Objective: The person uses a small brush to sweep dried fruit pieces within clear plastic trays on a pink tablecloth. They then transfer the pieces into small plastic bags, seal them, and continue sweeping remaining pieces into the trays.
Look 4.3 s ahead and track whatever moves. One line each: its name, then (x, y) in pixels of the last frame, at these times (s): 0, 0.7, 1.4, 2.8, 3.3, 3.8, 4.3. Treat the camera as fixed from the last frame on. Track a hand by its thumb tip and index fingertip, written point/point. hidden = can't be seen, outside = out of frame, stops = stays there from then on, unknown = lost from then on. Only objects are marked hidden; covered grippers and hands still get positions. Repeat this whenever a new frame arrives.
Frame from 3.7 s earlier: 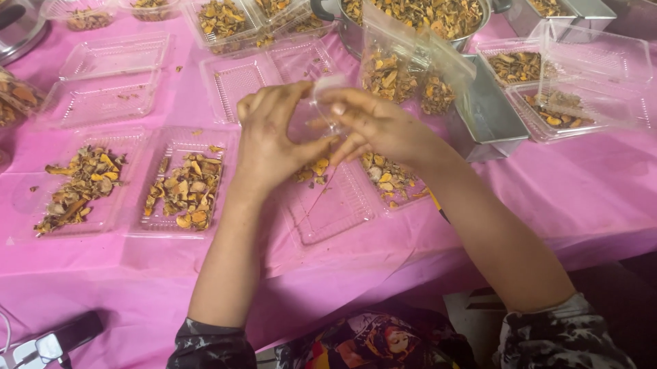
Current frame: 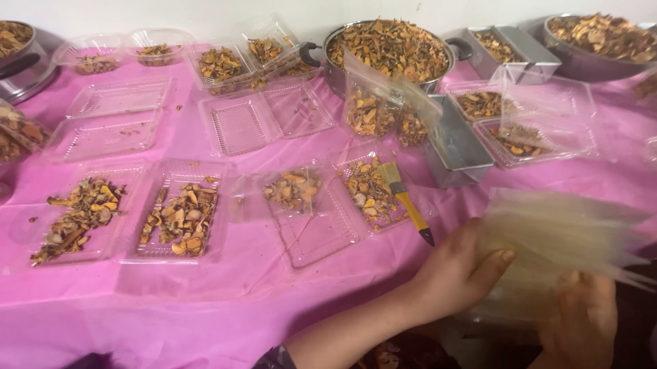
small clear zip bag: (273, 195) (273, 195) (273, 195) (303, 169) (249, 156) (239, 140) (269, 155)
stack of empty plastic bags: (549, 251) (534, 117) (446, 131) (441, 123) stops
bunch of dried fruit pieces: (293, 190) (293, 190) (293, 190) (293, 190) (293, 190) (275, 185) (297, 192)
left hand: (504, 251)/(496, 225) (430, 283)/(422, 220) (228, 265)/(210, 238) (321, 197)/(311, 160) (271, 173)/(265, 140) (262, 157)/(248, 122) (288, 185)/(261, 134)
right hand: (557, 267)/(563, 232) (557, 115)/(567, 102) (443, 115)/(436, 103) (352, 170)/(344, 151) (307, 162)/(299, 133) (282, 199)/(280, 183) (305, 171)/(294, 166)

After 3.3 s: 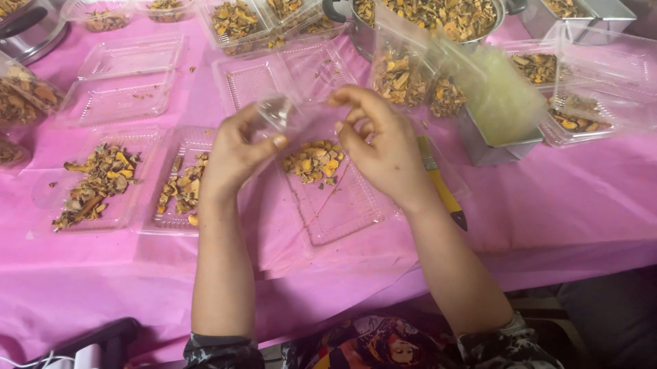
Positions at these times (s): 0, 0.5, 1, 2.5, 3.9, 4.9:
small clear zip bag: (271, 125) (261, 106) (293, 124) (303, 118) (284, 116) (255, 102)
bunch of dried fruit pieces: (313, 162) (299, 159) (322, 167) (327, 99) (283, 106) (243, 119)
left hand: (295, 145)/(289, 108) (285, 126)/(270, 86) (312, 159)/(284, 101) (316, 149)/(287, 90) (310, 132)/(266, 80) (284, 118)/(240, 70)
right hand: (334, 134)/(328, 100) (304, 173)/(302, 155) (329, 143)/(318, 137) (337, 102)/(313, 101) (298, 79)/(273, 76) (378, 70)/(359, 64)

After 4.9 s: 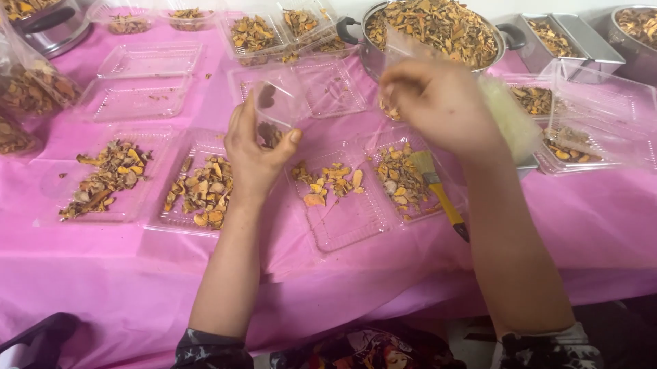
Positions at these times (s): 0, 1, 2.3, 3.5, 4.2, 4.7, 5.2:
small clear zip bag: (274, 116) (303, 122) (318, 134) (283, 119) (298, 119) (323, 132) (328, 137)
bunch of dried fruit pieces: (270, 131) (287, 143) (312, 145) (281, 135) (291, 137) (312, 147) (320, 151)
left hand: (299, 132)/(261, 85) (323, 148)/(289, 101) (337, 158)/(306, 105) (305, 134)/(269, 87) (316, 138)/(296, 97) (337, 163)/(314, 107) (340, 165)/(321, 116)
right hand: (392, 95)/(374, 88) (347, 165)/(332, 158) (340, 103)/(319, 97) (317, 184)/(302, 182) (329, 168)/(318, 164) (342, 121)/(340, 98) (351, 130)/(343, 126)

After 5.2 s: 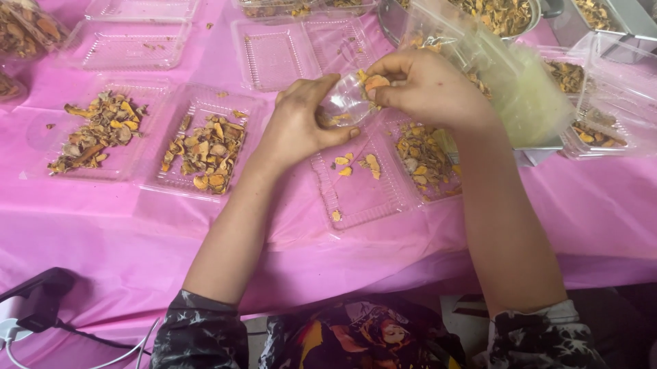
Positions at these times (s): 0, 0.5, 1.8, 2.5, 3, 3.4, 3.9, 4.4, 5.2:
small clear zip bag: (344, 100) (342, 104) (312, 96) (291, 91) (295, 89) (294, 90) (295, 90) (293, 88) (315, 80)
bunch of dried fruit pieces: (335, 116) (333, 116) (312, 101) (293, 100) (296, 98) (296, 99) (296, 98) (295, 98) (307, 92)
left hand: (356, 133)/(338, 76) (354, 131)/(338, 76) (307, 83)/(328, 69) (279, 63)/(302, 57) (287, 63)/(309, 53) (284, 64)/(307, 51) (286, 64)/(309, 49) (285, 65)/(308, 50) (337, 98)/(309, 44)
right hand: (372, 93)/(363, 89) (372, 89)/(378, 97) (380, 45)/(340, 25) (337, 157)/(323, 152) (393, 170)/(356, 164) (349, 177)/(335, 162) (342, 214)/(344, 210) (349, 209)/(326, 166) (356, 179)/(343, 168)

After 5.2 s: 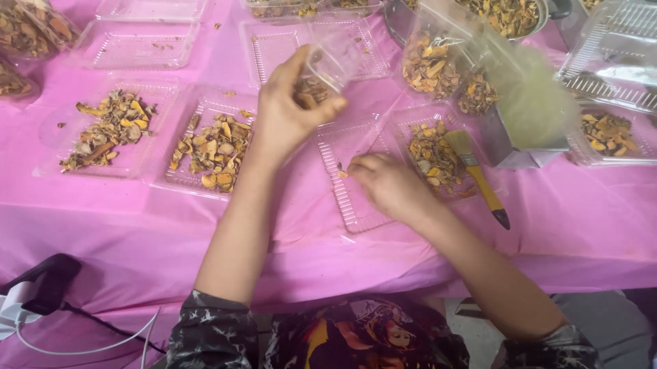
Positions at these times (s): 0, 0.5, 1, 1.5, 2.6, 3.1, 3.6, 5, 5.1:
small clear zip bag: (320, 82) (343, 94) (327, 88) (328, 86) (329, 98) (336, 130) (340, 113) (359, 146) (360, 145)
bunch of dried fruit pieces: (312, 93) (335, 104) (318, 100) (318, 100) (324, 112) (337, 140) (339, 126) (359, 156) (359, 155)
left hand: (342, 100)/(315, 46) (362, 131)/(338, 64) (349, 111)/(315, 49) (351, 112)/(317, 52) (341, 105)/(339, 66) (342, 110)/(364, 95) (317, 79)/(322, 68) (349, 104)/(353, 108) (354, 106)/(356, 111)
right hand: (360, 180)/(347, 169) (371, 77)/(360, 57) (372, 144)/(361, 144) (352, 157)/(344, 165) (377, 53)/(369, 36) (349, 102)/(361, 89) (359, 82)/(361, 66) (359, 106)/(355, 100) (354, 107)/(352, 107)

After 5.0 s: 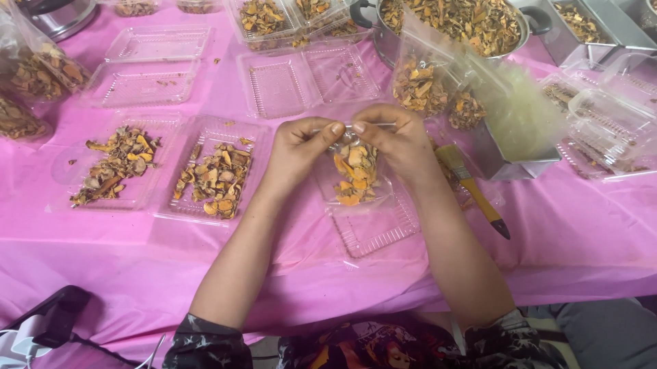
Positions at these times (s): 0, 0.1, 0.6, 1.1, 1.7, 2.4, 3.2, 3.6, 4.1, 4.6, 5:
small clear zip bag: (353, 162) (354, 162) (357, 150) (519, 64) (517, 89) (473, 107) stops
yellow-handled brush: (471, 189) (471, 189) (471, 189) (471, 189) (471, 189) (471, 189) (421, 186) (347, 200) (350, 230) (350, 216) (327, 220)
clear hinged plastic tray: (400, 193) (400, 193) (400, 193) (387, 187) (372, 190) (368, 192) (372, 181) (374, 177) (370, 178) stops
bunch of dried fruit pieces: (354, 172) (354, 171) (358, 160) (506, 73) (500, 103) (466, 120) stops
left hand: (341, 123)/(345, 127) (346, 125)/(348, 129) (325, 113)/(334, 112) (322, 163)/(331, 146) (301, 152)/(322, 137) (301, 154)/(317, 138) (301, 144)/(315, 133) (309, 139)/(311, 139) (306, 137)/(309, 136) stops
right hand: (349, 125)/(345, 119) (345, 127)/(343, 126) (372, 116)/(370, 110) (617, 52)/(618, 59) (587, 73)/(587, 75) (475, 181)/(481, 194) (450, 207)/(441, 196) (374, 220)/(342, 201) (382, 247)/(366, 221) (396, 237)/(380, 204) (391, 235)/(375, 203)

